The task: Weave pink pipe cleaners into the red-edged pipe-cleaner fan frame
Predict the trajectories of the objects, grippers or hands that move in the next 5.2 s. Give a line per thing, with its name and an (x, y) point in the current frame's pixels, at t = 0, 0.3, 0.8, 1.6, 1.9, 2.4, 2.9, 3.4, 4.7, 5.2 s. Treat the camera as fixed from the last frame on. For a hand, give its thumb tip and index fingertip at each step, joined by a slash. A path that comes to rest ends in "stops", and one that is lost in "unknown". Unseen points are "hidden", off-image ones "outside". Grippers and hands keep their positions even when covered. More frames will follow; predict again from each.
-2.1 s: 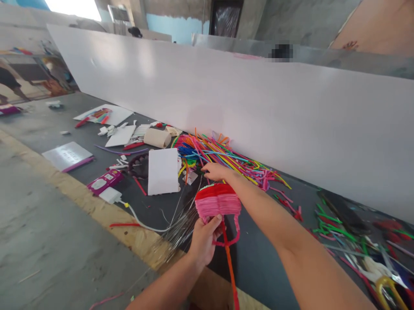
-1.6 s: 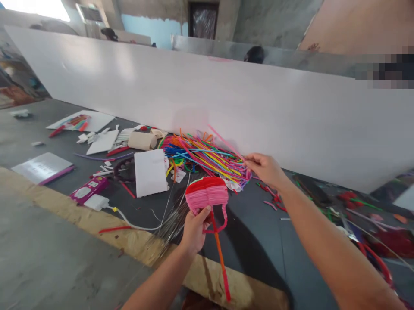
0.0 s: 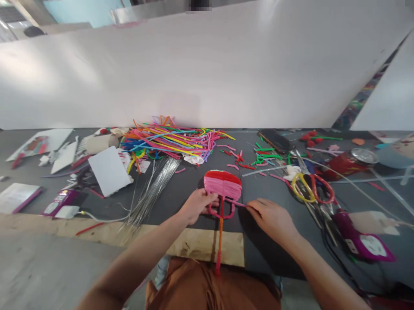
red-edged pink pipe-cleaner fan frame: (223, 192) (221, 193) (222, 190) (222, 188) (219, 187) (219, 188) (220, 188) (222, 190) (220, 189) (217, 183)
long pink pipe cleaner: (238, 204) (236, 203) (248, 207) (251, 204) (245, 204) (242, 202) (245, 208) (243, 205) (233, 198) (232, 190)
left hand: (219, 194)/(217, 195) (207, 198)/(208, 199) (211, 197)/(214, 199) (214, 195)/(213, 195) (207, 192)/(209, 192) (204, 198)/(208, 192) (208, 196)/(209, 192) (213, 191)/(214, 191) (213, 191)/(211, 192) (209, 187)/(212, 188)
right hand: (249, 206)/(248, 210) (249, 205)/(246, 208) (231, 213)/(222, 207) (219, 201)/(218, 202) (213, 194)/(215, 195) (212, 196)/(213, 195) (218, 196)/(217, 196) (208, 224)/(206, 213) (232, 200)/(231, 197) (235, 190)/(232, 192)

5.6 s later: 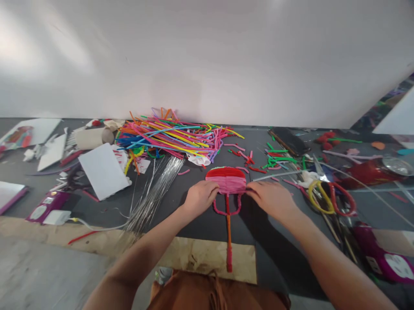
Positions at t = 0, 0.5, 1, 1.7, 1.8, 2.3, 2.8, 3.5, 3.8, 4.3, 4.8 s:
long pink pipe cleaner: (241, 192) (240, 191) (233, 189) (234, 190) (234, 190) (234, 190) (234, 190) (230, 191) (231, 192) (233, 190) (230, 186)
left hand: (216, 190)/(218, 191) (212, 192)/(213, 191) (210, 187)/(211, 180) (216, 191)/(218, 190) (215, 189)/(217, 188) (216, 186)/(221, 188) (216, 188)/(224, 190) (215, 187)/(221, 189) (215, 187)/(222, 190) (223, 187)/(225, 187) (222, 187)/(226, 185)
right hand: (251, 192)/(250, 190) (254, 188)/(249, 181) (237, 189)/(235, 191) (237, 189)/(235, 191) (237, 189)/(235, 191) (237, 190)/(234, 191) (237, 190)/(233, 192) (232, 194)/(226, 192) (232, 194)/(226, 193) (237, 191)/(235, 190) (231, 188)/(230, 188)

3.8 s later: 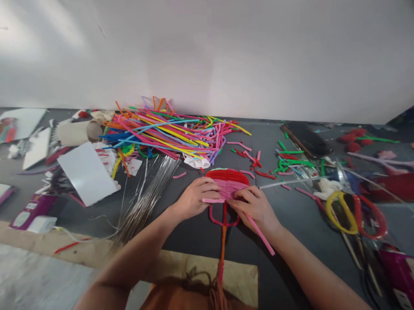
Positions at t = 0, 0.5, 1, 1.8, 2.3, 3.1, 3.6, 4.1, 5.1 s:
long pink pipe cleaner: (233, 202) (236, 200) (232, 195) (232, 192) (232, 192) (232, 195) (230, 192) (230, 195) (231, 199)
left hand: (214, 197)/(223, 200) (223, 196)/(226, 194) (222, 196)/(228, 193) (224, 197)/(226, 198) (221, 197)/(225, 198) (222, 196)/(224, 198) (224, 197)/(227, 196) (228, 202)/(227, 198) (218, 190)/(222, 192)
right hand: (234, 204)/(227, 202) (240, 202)/(237, 201) (234, 198)/(232, 197) (230, 190)/(229, 191) (233, 187)/(227, 189) (236, 197)/(235, 198) (232, 195)/(229, 194) (230, 196)/(227, 198) (242, 210)/(239, 214)

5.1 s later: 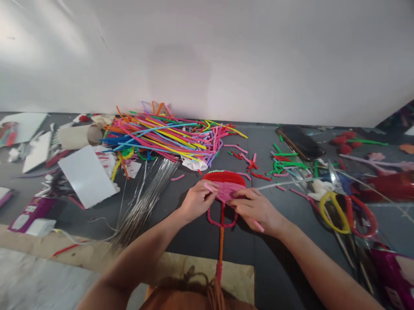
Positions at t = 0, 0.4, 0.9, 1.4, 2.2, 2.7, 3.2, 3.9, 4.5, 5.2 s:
long pink pipe cleaner: (227, 201) (226, 200) (226, 200) (224, 201) (225, 199) (233, 197) (235, 196) (232, 195) (230, 192) (212, 210)
left hand: (215, 192)/(219, 194) (214, 193)/(218, 193) (209, 194)/(208, 197) (184, 200)/(181, 187) (230, 232)/(227, 204) (206, 203)/(214, 196) unknown
right hand: (238, 211)/(235, 215) (231, 208)/(224, 205) (235, 206)/(226, 205) (234, 203)/(228, 203) (237, 201)/(229, 203) (275, 198)/(275, 188) (236, 209)/(227, 205) (249, 206)/(242, 201) (269, 212)/(263, 206) (242, 196)/(236, 186)

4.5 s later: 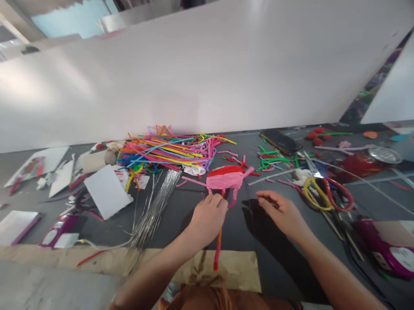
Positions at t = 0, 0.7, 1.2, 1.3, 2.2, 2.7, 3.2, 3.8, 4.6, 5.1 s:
red-edged pink pipe-cleaner fan frame: (224, 184) (212, 185) (211, 184) (212, 183) (210, 180) stops
long pink pipe cleaner: (226, 188) (208, 196) (209, 194) (210, 194) (209, 190) stops
left hand: (222, 209)/(225, 211) (189, 213)/(203, 203) (209, 199)/(209, 199) (210, 197)/(210, 199) (207, 192)/(203, 194) (204, 190)/(205, 193) (196, 186)/(199, 188) (190, 182)/(192, 189) (195, 184)/(193, 182) (193, 184)/(195, 183)
right hand: (259, 199)/(256, 196) (229, 183)/(226, 178) (223, 180)/(217, 173) (223, 179)/(217, 172) (223, 194)/(215, 193) (220, 191)/(218, 194) unknown

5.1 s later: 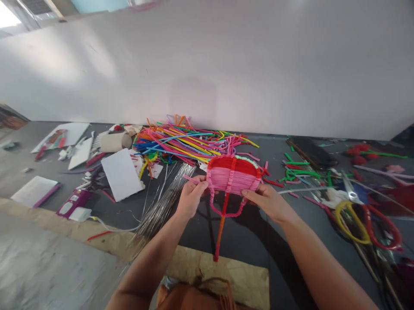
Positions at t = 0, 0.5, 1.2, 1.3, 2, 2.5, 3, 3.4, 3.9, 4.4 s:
red-edged pink pipe-cleaner fan frame: (232, 181) (233, 179) (236, 181) (237, 183) (239, 184) (237, 187) (239, 181) (238, 207) (235, 205) (234, 204)
long pink pipe cleaner: (228, 190) (230, 189) (232, 191) (232, 193) (235, 195) (234, 198) (234, 191) (235, 214) (223, 204) (222, 203)
left hand: (211, 182)/(212, 182) (215, 187)/(214, 182) (216, 185)/(215, 190) (217, 187)/(215, 192) (215, 191)/(217, 194) (215, 197)/(218, 197) (221, 192)/(221, 184) (222, 208)/(225, 200) (216, 205)/(217, 199) (214, 206)/(217, 202)
right hand: (241, 191)/(242, 200) (243, 190)/(242, 195) (247, 195)/(242, 195) (247, 197)/(240, 195) (249, 199)/(242, 195) (249, 199)/(247, 203) (249, 193)/(247, 196) (257, 186)/(253, 179) (227, 217)/(221, 204) (227, 215)/(220, 203)

